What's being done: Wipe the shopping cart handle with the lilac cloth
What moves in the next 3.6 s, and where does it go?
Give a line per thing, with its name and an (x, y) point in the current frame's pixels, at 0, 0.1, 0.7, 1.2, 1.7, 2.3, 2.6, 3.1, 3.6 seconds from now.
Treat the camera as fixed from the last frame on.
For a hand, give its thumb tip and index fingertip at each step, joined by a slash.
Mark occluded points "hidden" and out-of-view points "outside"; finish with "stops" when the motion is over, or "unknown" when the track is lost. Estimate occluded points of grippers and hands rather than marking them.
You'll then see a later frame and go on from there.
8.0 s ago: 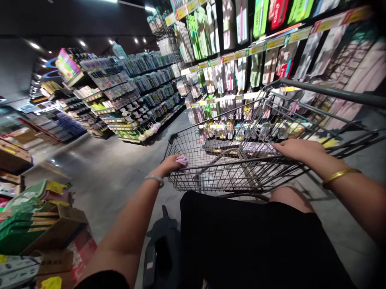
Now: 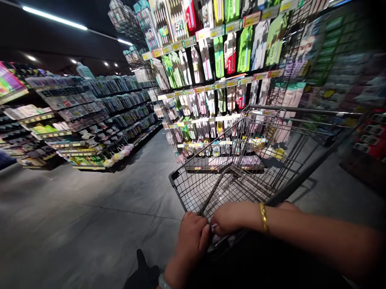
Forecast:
lilac cloth: (216, 234) (219, 228) (232, 212) (234, 208) (238, 203) (200, 245) (212, 213) (201, 238) (213, 219)
dark wire shopping cart: (238, 175) (238, 173) (233, 177) (229, 177) (228, 178) (221, 182) (213, 181) (209, 178) (211, 181)
left hand: (208, 225)/(207, 234) (207, 224)/(206, 235) (198, 230)/(199, 245) (192, 235)/(195, 251) (191, 236)/(193, 251) (183, 245)/(187, 259) (175, 251)/(181, 265) (178, 254)/(185, 265) (216, 250)/(219, 255)
right hand: (218, 233)/(220, 233) (219, 232)/(222, 230) (234, 225)/(231, 221) (236, 216)/(235, 216) (240, 206)/(238, 205) (205, 247)/(206, 243) (212, 220)/(215, 220) (205, 232)/(204, 228) (217, 225)/(215, 224)

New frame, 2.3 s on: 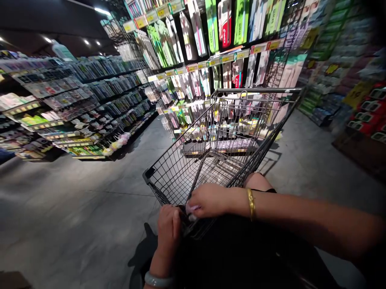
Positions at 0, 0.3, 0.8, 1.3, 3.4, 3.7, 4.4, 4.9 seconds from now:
lilac cloth: (192, 211) (203, 186) (193, 206) (204, 191) (230, 169) (228, 169) (226, 161) (217, 202)
dark wire shopping cart: (211, 159) (204, 159) (200, 156) (202, 159) hidden (202, 162) (204, 163) (206, 160)
left hand: (176, 212)/(181, 222) (170, 216)/(175, 227) (172, 219)/(179, 226) (205, 214)/(208, 218) unknown
right hand: (195, 212)/(197, 210) (203, 192)/(206, 192) (196, 201)/(196, 199) (207, 195)/(205, 195) (233, 171)/(233, 171) (229, 172)/(228, 171) (232, 172)/(223, 170) (221, 207)/(216, 203)

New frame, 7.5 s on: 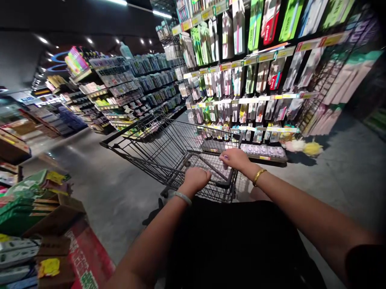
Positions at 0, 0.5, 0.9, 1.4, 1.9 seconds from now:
lilac cloth: (224, 160) (225, 165) (223, 165) (215, 164) (234, 160)
dark wire shopping cart: (181, 159) (176, 156) (177, 155) (174, 156) (175, 153)
left hand: (208, 172)/(201, 178) (220, 167)/(217, 172) (207, 163)/(202, 170) (208, 165)/(204, 172) (237, 172)/(235, 151)
right hand: (219, 159)/(223, 161) (223, 160)/(228, 163) (220, 163)/(225, 167) (214, 162)/(219, 167) (238, 142)/(224, 153)

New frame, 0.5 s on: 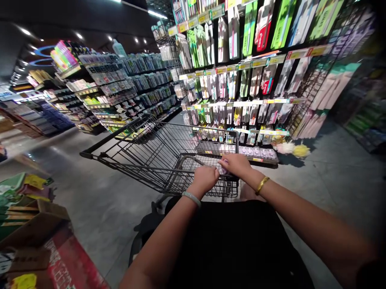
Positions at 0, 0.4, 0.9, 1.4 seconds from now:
lilac cloth: (221, 168) (219, 168) (212, 166) (231, 163)
left hand: (216, 170)/(213, 174) (203, 166)/(198, 173) (204, 168)/(200, 174) (234, 175)/(231, 153)
right hand: (219, 163)/(224, 166) (217, 165)/(222, 169) (210, 164)/(215, 169) (234, 145)/(221, 155)

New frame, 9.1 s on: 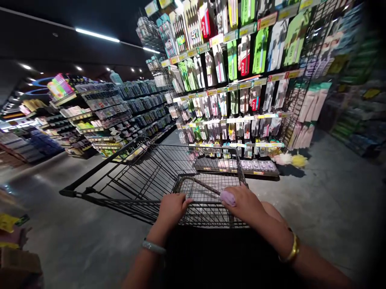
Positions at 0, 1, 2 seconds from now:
lilac cloth: (227, 197) (215, 190) (213, 185)
dark wire shopping cart: (172, 183) (177, 182) (190, 181)
left hand: (192, 199)/(183, 205) (170, 190)/(163, 201) (188, 188)/(186, 198)
right hand: (220, 203)/(221, 195) (211, 195)/(208, 190) (212, 191)/(208, 184)

